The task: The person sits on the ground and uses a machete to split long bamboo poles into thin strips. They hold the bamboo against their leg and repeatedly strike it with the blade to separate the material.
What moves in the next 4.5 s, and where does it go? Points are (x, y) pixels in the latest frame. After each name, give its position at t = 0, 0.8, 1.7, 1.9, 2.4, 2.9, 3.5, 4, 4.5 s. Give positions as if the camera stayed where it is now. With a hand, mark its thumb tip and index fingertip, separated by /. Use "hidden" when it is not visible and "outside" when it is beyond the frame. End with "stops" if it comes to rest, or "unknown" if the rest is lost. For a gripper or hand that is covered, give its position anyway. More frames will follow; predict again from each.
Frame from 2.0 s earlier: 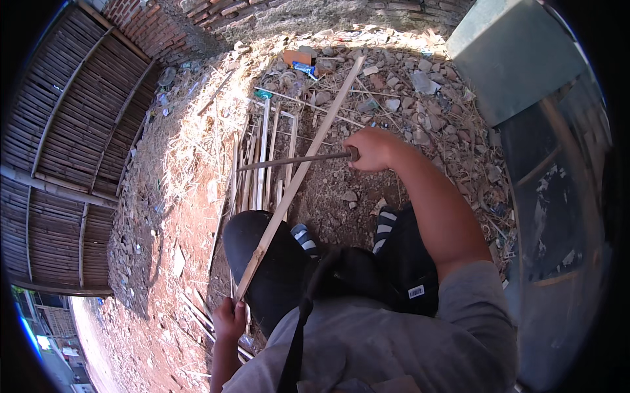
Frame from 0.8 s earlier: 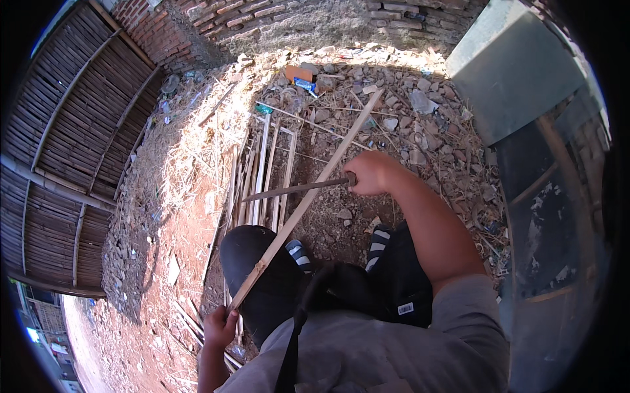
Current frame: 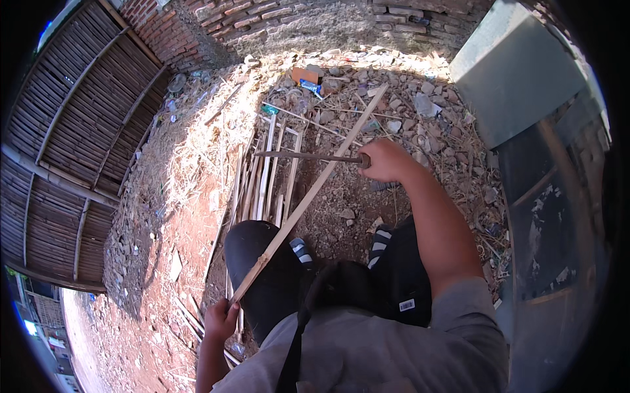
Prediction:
machete: (312, 156) (375, 107) (298, 178) (293, 181) (299, 147) (376, 72) (435, 52) (295, 156) (280, 194)
long flat bamboo strip: (309, 196) (316, 203) (259, 205) (258, 198) (239, 152) (321, 86) (332, 66) (317, 154) (300, 183)
left hand: (240, 304)/(227, 311) (234, 302)/(220, 308) (195, 233)/(169, 225) (190, 218)/(165, 207) (167, 152)/(146, 113) (370, 206)/(354, 172) (321, 142)/(312, 142) (245, 266)/(247, 273) (237, 302)/(242, 315)
right hand: (366, 171)/(373, 160) (391, 144)/(403, 132) (348, 201)/(345, 184) (345, 201)/(343, 184) (339, 179)/(341, 164) (352, 140)/(365, 136) (402, 105)/(409, 112) (354, 172)/(354, 161) (329, 204)/(329, 197)

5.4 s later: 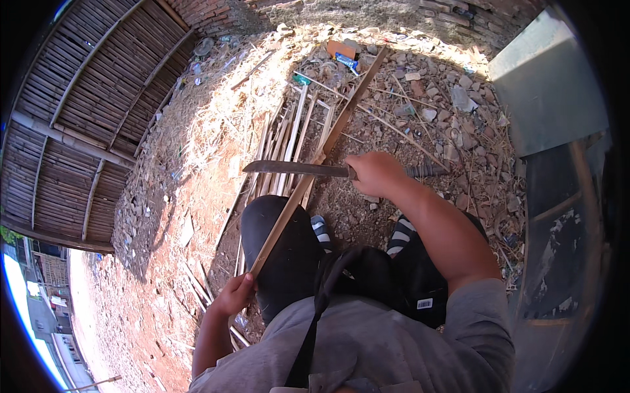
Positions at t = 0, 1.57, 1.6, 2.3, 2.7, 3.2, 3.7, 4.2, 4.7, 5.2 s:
machete: (300, 169) (307, 163) (308, 161) (293, 202) (309, 163) (294, 206) (312, 157) (302, 181) (310, 155) (314, 155)
left hand: (249, 273)/(255, 291) (259, 278)/(244, 284) (259, 278)/(244, 284) (259, 280)/(245, 284) (259, 278)/(245, 284) (260, 277)/(245, 283) (259, 274)/(243, 279) stops
right hand: (356, 183)/(356, 171) (364, 175)/(362, 165) (364, 175)/(362, 165) (348, 200)/(345, 190) (363, 177)/(365, 167) (349, 204)/(348, 191) (362, 177)/(362, 169) (359, 181)/(357, 174) (361, 178)/(359, 169) (367, 173)/(366, 162)

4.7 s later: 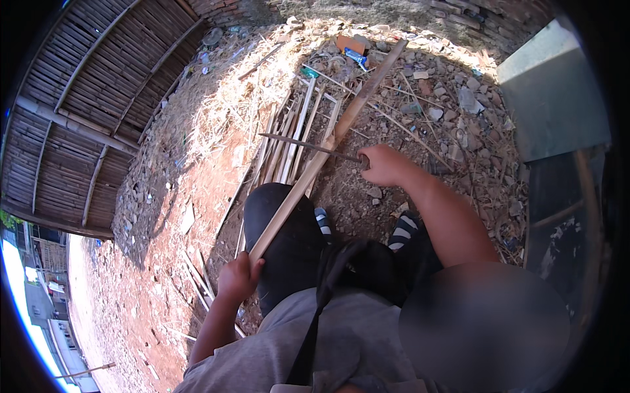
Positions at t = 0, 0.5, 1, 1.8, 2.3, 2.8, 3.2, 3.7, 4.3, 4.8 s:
machete: (315, 146) (319, 147) (299, 202) (298, 197) (332, 137) (311, 168) (332, 141) (307, 194) (331, 145) (334, 142)
right hand: (365, 171)/(363, 162) (371, 167)/(370, 156) (357, 183)/(352, 176) (355, 194)/(353, 184) (378, 165)/(378, 158) (368, 173)/(368, 161) (381, 162)/(383, 154) (366, 188)/(367, 176) (387, 159)/(388, 151) (387, 159)/(388, 152)

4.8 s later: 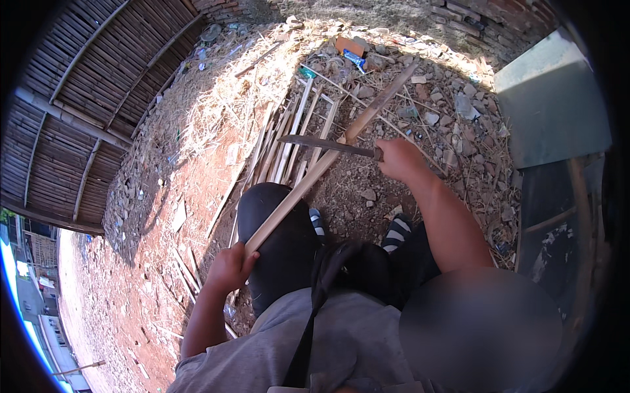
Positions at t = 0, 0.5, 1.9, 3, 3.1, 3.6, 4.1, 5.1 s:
machete: (331, 144) (302, 183) (335, 130) (296, 192) (303, 183) (332, 134) (335, 144) (336, 124)
right hand: (384, 163)/(385, 156) (364, 182)/(360, 174) (374, 173)/(373, 161) (356, 186)/(352, 178) (372, 163)/(369, 157) (373, 169)/(369, 153) (386, 156)/(386, 147) (373, 163)/(374, 150)

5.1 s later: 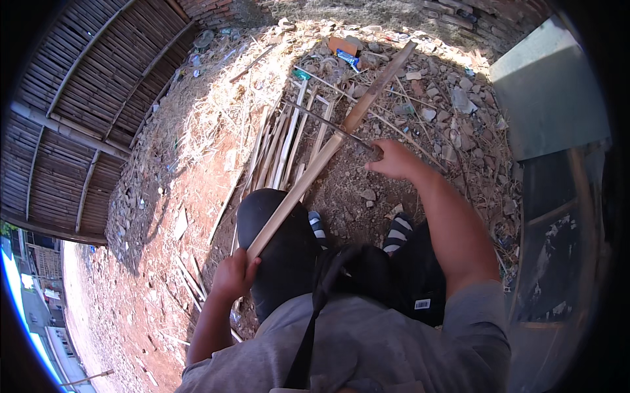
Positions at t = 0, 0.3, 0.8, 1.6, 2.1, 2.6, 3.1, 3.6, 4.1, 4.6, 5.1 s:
machete: (333, 126) (294, 191) (329, 131) (284, 183) (301, 151) (311, 147) (317, 155) (292, 167) (321, 140) (319, 154) (305, 154)
long flat bamboo strip: (332, 145) (330, 146) (329, 144) (309, 148) (316, 145) (315, 152) (320, 163) (322, 152) (323, 152) (314, 149) (308, 146)
left hand: (259, 261)/(244, 261) (259, 261)/(244, 261) (258, 261)/(243, 260) (251, 271)/(253, 282) stops
right hand: (371, 164)/(372, 151) (351, 191)/(351, 180) (374, 159)/(379, 151) (342, 191)/(342, 179) (352, 175)/(355, 165) (364, 170)/(364, 161) (370, 166)/(369, 160) (349, 185)/(346, 173) (363, 174)/(362, 162) (373, 172)/(372, 163) (356, 178)/(355, 166)

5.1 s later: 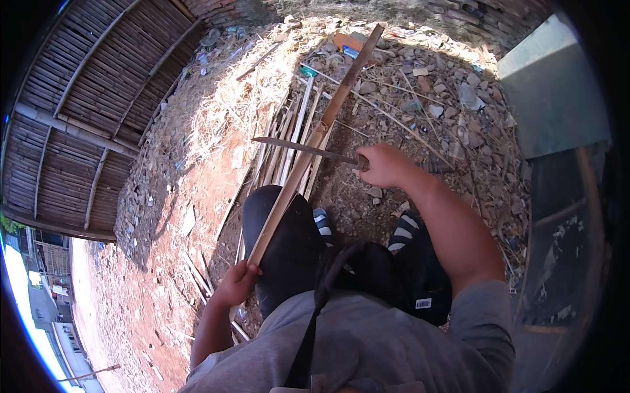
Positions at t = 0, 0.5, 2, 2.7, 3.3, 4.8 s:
machete: (310, 149) (319, 144) (329, 150) (289, 203) (315, 137) (324, 129)
long flat bamboo strip: (314, 141) (319, 152) (324, 159) (328, 143) (322, 142) (328, 145)
right hand: (362, 174)/(361, 161) (370, 166)/(370, 158) (383, 156)/(382, 149) (351, 188)/(348, 178) (361, 172)/(361, 155) (359, 168)/(361, 159)

